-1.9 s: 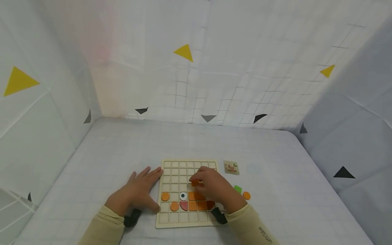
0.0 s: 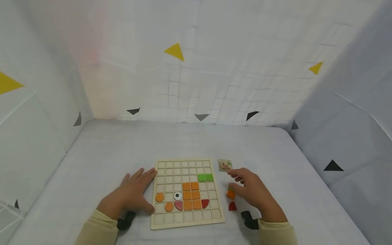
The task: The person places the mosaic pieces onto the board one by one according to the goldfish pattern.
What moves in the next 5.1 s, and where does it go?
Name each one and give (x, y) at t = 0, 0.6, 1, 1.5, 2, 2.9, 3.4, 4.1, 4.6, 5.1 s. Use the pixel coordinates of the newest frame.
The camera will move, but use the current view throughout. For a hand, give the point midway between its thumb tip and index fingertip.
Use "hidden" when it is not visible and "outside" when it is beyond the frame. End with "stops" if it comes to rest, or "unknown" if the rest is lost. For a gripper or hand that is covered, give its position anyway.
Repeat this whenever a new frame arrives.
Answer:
green square tile: (232, 188) (232, 188) (232, 187) (232, 186) (216, 175) (201, 170) stops
right hand: (232, 179) (240, 189) (236, 190) (233, 190) (218, 177) (203, 170) (205, 169) (226, 185) (226, 192) (226, 194)

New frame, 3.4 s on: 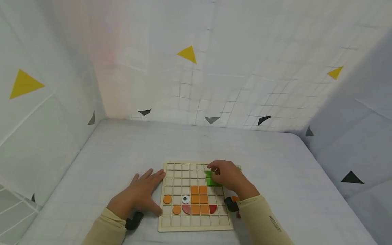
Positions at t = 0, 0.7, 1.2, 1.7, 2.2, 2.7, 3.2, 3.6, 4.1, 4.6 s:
orange square tile: (235, 199) (235, 199) (236, 200) (236, 199) (230, 191) (195, 188) (186, 188) stops
right hand: (214, 173) (235, 190) (234, 198) (234, 200) (228, 192) (196, 189) (186, 192) (185, 191) (185, 189) (203, 190)

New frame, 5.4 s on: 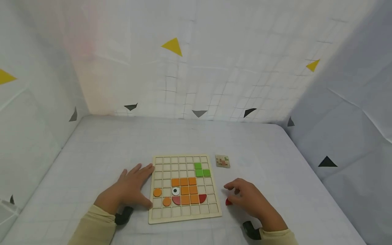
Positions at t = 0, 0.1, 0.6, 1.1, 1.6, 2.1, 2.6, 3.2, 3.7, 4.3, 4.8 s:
red quarter-circle tile: (228, 202) (228, 202) (228, 202) (229, 201) (226, 194) (206, 180) (191, 178) (175, 176) stops
right hand: (229, 194) (230, 198) (230, 203) (230, 204) (227, 196) (209, 183) (193, 182) (177, 179) (178, 177) (178, 177) (194, 179)

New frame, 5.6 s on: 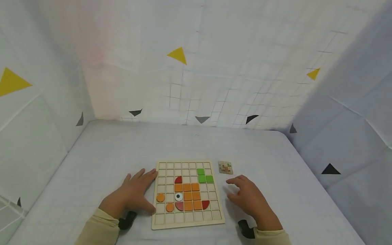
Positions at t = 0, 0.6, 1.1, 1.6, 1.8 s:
orange round tile: (241, 194) (241, 194) (241, 194) (239, 191) (235, 185)
right hand: (231, 189) (242, 195) (242, 196) (239, 193) (234, 186)

